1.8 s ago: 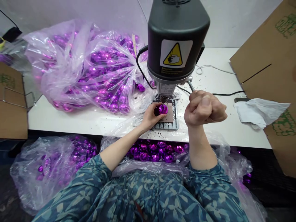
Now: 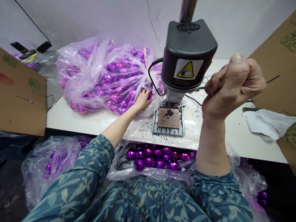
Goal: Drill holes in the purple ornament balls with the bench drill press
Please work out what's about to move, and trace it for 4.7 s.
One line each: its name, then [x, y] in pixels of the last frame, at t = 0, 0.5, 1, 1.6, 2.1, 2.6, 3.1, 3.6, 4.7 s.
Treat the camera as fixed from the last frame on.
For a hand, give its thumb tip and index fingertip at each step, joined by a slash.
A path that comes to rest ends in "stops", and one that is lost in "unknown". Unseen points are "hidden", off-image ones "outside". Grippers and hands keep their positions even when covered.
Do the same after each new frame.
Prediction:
purple faceted ornament ball: [148, 95] [151, 106] [165, 115] [170, 116] [171, 115] [171, 116] [152, 163] hidden hidden
purple faceted ornament ball: hidden [149, 93] [149, 93] [149, 93] [149, 93] [149, 93] [149, 93] [149, 89] [169, 116]
metal drill press feed lever: [202, 88] [202, 89] [204, 90] [204, 91] [201, 94] [201, 95] [201, 89] [202, 87] [204, 91]
left hand: [149, 101]/[151, 93] [149, 105]/[151, 100] [165, 118]/[163, 109] [171, 121]/[168, 111] [171, 121]/[168, 111] [172, 121]/[168, 111] [154, 163]/[155, 152] [149, 96]/[152, 90] [170, 121]/[169, 111]
right hand: [239, 56]/[222, 87] [240, 58]/[222, 87] [244, 62]/[225, 90] [247, 63]/[223, 94] [219, 97]/[212, 113] [213, 100]/[212, 117] [236, 62]/[221, 94] [238, 61]/[222, 95] [243, 65]/[224, 98]

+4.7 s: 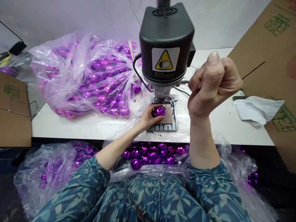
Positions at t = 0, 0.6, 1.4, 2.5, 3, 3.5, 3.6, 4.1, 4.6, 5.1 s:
purple faceted ornament ball: [137, 89] [137, 89] [137, 89] [137, 89] [136, 82] [144, 104] [150, 109] [159, 110] stops
metal drill press feed lever: [186, 82] [186, 84] [185, 88] [183, 79] [185, 78] [184, 80] [184, 81] [186, 82] [186, 83] [185, 87]
left hand: [163, 116]/[160, 106] [164, 116]/[160, 107] [164, 116]/[159, 107] [148, 152]/[147, 150] [142, 90]/[143, 83] [146, 106]/[148, 99] [152, 111]/[152, 103] [162, 115]/[159, 105] [163, 117]/[160, 107] [164, 117]/[160, 107]
right hand: [219, 48]/[208, 87] [207, 74]/[204, 101] [192, 102]/[197, 114] [213, 47]/[206, 85] [215, 52]/[205, 87] [218, 53]/[204, 90] [218, 54]/[204, 90] [213, 59]/[206, 92] [207, 75]/[205, 101] [197, 96]/[201, 112]

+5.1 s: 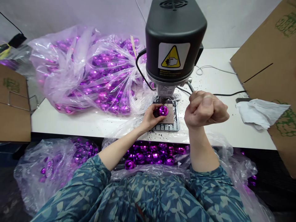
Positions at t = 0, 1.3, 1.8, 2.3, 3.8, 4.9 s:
purple faceted ornament ball: [163, 111] [144, 165] stops
purple faceted ornament ball: hidden hidden hidden [138, 83] [158, 108] [163, 111]
metal drill press feed lever: [191, 87] [190, 79] [192, 77] [193, 78] [191, 82] [192, 82]
left hand: [165, 117]/[161, 106] [142, 127]/[147, 127] [146, 76]/[145, 73] [137, 88]/[141, 83] [159, 111]/[159, 102] [165, 116]/[162, 106]
right hand: [205, 97]/[206, 114] [232, 38]/[214, 83] [230, 46]/[213, 89] [231, 50]/[213, 91] [227, 59]/[211, 93] [227, 62]/[213, 96]

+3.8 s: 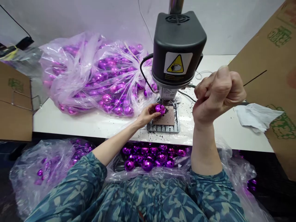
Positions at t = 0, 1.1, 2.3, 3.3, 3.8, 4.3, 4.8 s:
purple faceted ornament ball: [160, 109] [165, 113] [164, 113] [157, 166] stops
purple faceted ornament ball: [147, 93] [147, 93] [147, 93] [140, 87] [146, 105] [163, 110] [165, 112]
left hand: [161, 113]/[160, 104] [166, 118]/[163, 108] [165, 118]/[161, 109] [148, 96]/[151, 92] [144, 101]/[146, 99] [162, 115]/[159, 106] [166, 118]/[163, 108]
right hand: [223, 68]/[211, 96] [224, 70]/[212, 99] [236, 49]/[212, 81] [228, 39]/[215, 72] [229, 42]/[216, 74] [233, 43]/[214, 77] [234, 48]/[215, 86]

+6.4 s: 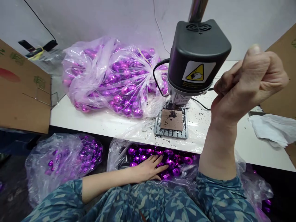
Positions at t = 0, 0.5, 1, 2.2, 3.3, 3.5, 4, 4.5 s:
purple faceted ornament ball: hidden hidden [152, 94] [163, 114] [170, 117] stops
metal drill press feed lever: [211, 89] [212, 88] [212, 88] [214, 93] [213, 94] [211, 96] [208, 99] [207, 101]
right hand: [257, 47]/[238, 81] [257, 47]/[237, 81] [259, 49]/[236, 85] [264, 55]/[236, 88] [260, 65]/[234, 98] [245, 87]/[228, 112] [225, 107]/[221, 122] [218, 114]/[216, 126]

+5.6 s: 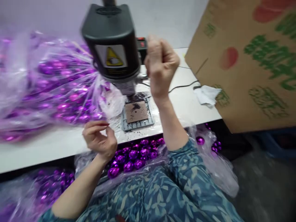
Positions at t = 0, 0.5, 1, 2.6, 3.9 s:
purple faceted ornament ball: [200, 141] [200, 141] [200, 141] [200, 141] [195, 145]
metal drill press feed lever: [144, 77] hidden hidden hidden [162, 89]
left hand: [111, 126]/[102, 130] [133, 145]/[134, 148] [140, 152]/[143, 157] [166, 158]/[169, 162] [201, 144]/[197, 140]

